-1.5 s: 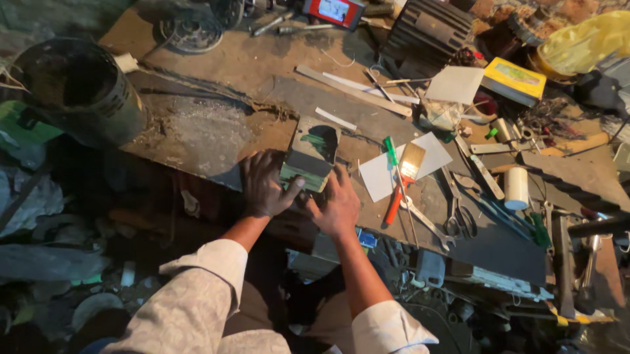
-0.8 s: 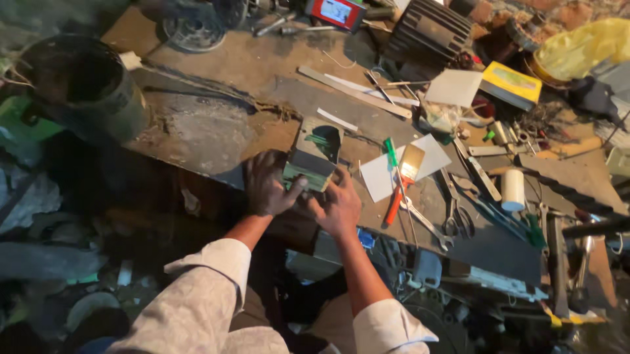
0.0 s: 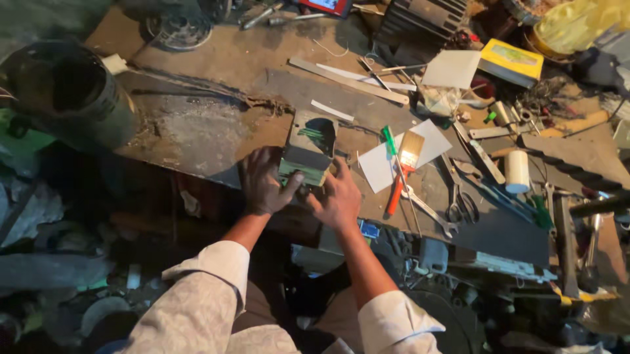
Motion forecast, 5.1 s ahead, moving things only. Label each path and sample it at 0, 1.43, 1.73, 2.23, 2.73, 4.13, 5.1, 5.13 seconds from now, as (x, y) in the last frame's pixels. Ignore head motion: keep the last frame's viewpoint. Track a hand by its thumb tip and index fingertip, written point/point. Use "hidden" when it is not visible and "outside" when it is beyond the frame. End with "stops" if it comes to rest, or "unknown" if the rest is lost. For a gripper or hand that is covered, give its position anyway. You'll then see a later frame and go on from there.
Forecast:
left hand: (301, 174)/(289, 155) (305, 174)/(289, 155) (302, 175)/(287, 150) (300, 175)/(286, 155) (301, 174)/(287, 154) (272, 151)/(270, 145) stops
right hand: (309, 199)/(314, 165) (304, 199)/(314, 164) (305, 200)/(314, 161) (303, 199)/(312, 165) (307, 198)/(313, 163) (318, 165)/(335, 153) (324, 165)/(336, 157) (323, 165)/(336, 158)

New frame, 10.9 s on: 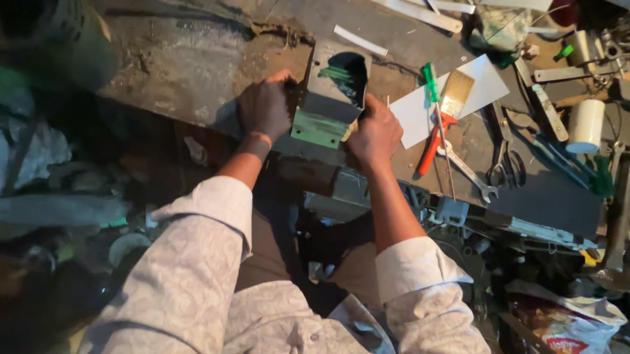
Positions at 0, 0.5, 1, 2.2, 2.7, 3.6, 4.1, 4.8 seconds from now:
left hand: (295, 87)/(292, 84) (298, 87)/(292, 83) (291, 88)/(293, 81) (293, 86)/(283, 74) (294, 82)/(291, 82) stops

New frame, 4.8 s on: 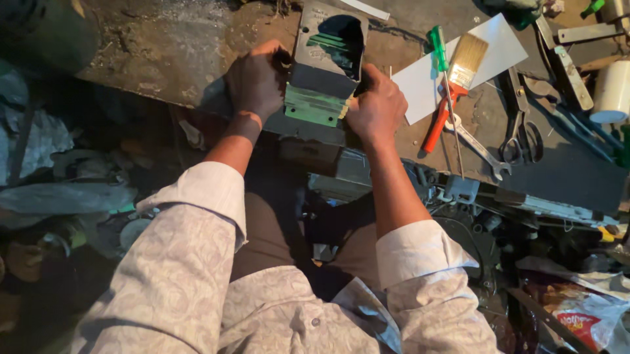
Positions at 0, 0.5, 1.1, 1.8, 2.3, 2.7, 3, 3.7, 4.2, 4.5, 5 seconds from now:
right hand: (344, 79)/(361, 70) (348, 80)/(359, 75) (350, 80)/(360, 71) (342, 96)/(350, 86) (337, 94)/(353, 71) (342, 95)/(354, 69) (346, 102)/(355, 75) (344, 96)/(355, 80) (349, 100)/(353, 78) (346, 101)/(350, 87) (344, 96)/(358, 78)

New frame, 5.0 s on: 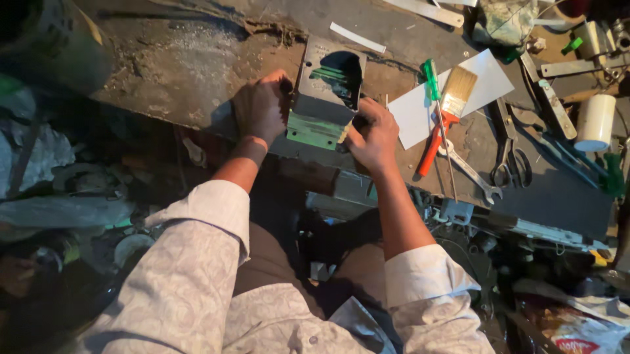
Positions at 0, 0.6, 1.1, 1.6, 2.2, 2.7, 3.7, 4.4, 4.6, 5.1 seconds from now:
right hand: (343, 120)/(356, 103) (345, 116)/(347, 103) (343, 111)/(348, 101) (347, 114)/(349, 98) (352, 113)/(354, 97) (347, 110)/(354, 94) (342, 108)/(354, 92) (345, 107)/(354, 98) (346, 105)/(360, 94) (367, 116)/(361, 91)

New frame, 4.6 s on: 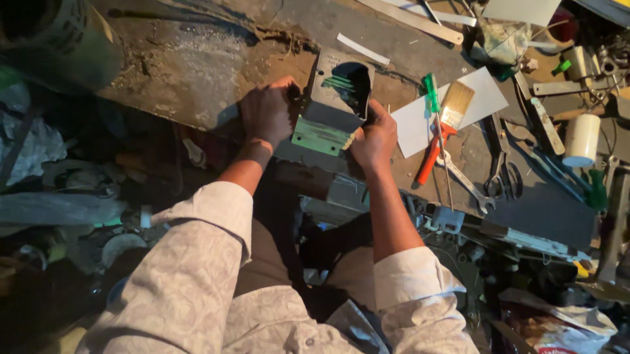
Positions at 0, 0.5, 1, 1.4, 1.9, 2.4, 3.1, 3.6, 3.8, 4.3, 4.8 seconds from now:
right hand: (347, 113)/(361, 102) (367, 124)/(361, 100) (365, 119)/(363, 95) (349, 109)/(362, 95) (351, 110)/(361, 99) (355, 110)/(362, 95) (344, 109)/(361, 98) stops

